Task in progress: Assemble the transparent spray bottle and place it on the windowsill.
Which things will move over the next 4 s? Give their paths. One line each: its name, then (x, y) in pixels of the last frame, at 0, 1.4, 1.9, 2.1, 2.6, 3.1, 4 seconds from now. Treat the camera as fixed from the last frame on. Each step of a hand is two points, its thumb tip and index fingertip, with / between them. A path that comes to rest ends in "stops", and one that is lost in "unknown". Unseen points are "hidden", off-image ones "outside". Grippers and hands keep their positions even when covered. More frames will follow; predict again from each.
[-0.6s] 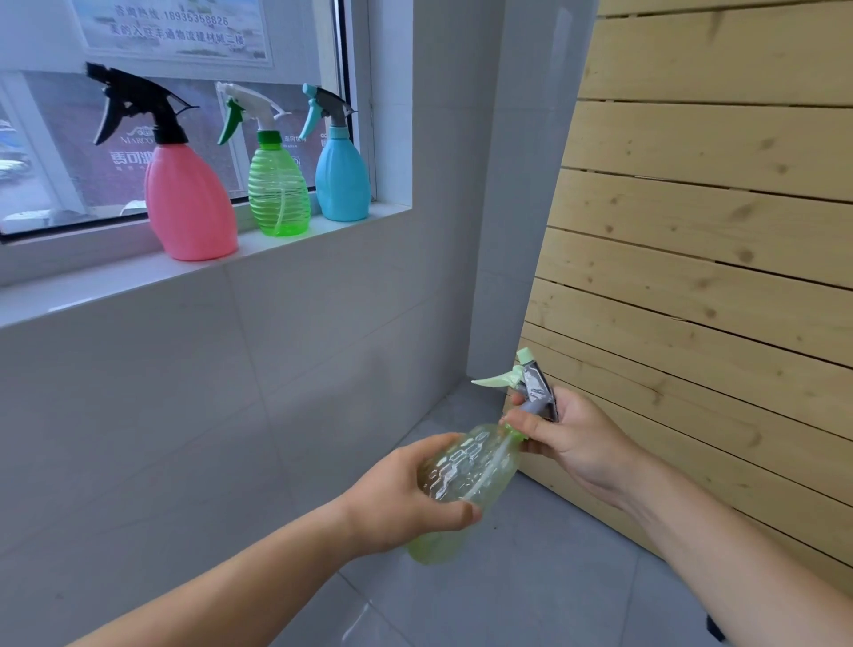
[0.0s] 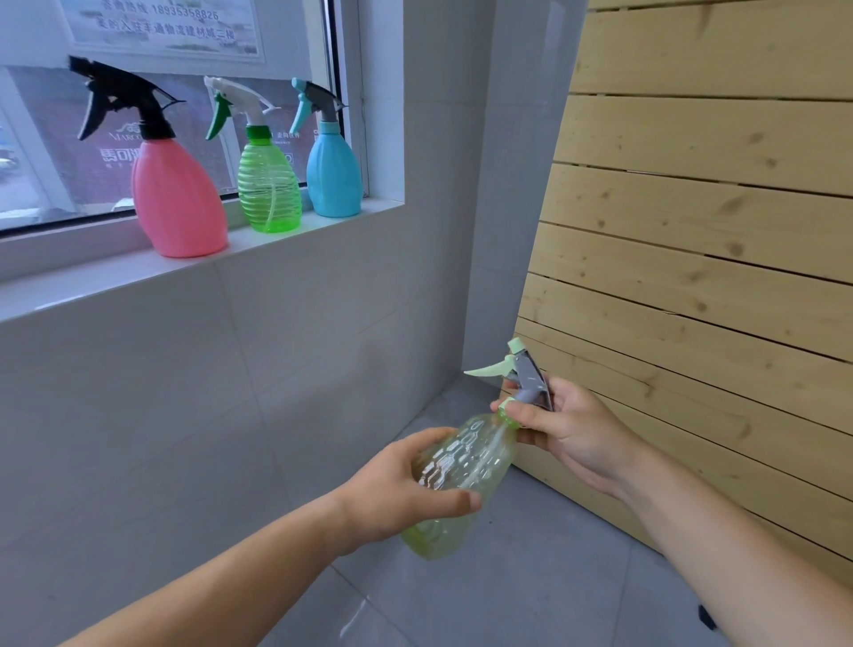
transparent yellow-green spray bottle: (468, 462) (471, 457) (456, 431) (399, 370) (101, 213) outside (15, 173)
left hand: (479, 503)/(477, 446) (480, 453)/(474, 463) (470, 440)/(452, 436) (398, 381)/(403, 381) (99, 251)/(113, 208) outside (6, 211)/(16, 196)
right hand: (502, 405)/(499, 386) (499, 388)/(487, 375) (491, 379)/(483, 374) (439, 401)/(430, 386) (126, 266)/(140, 209) (17, 221)/(29, 177) (47, 237)/(73, 180)

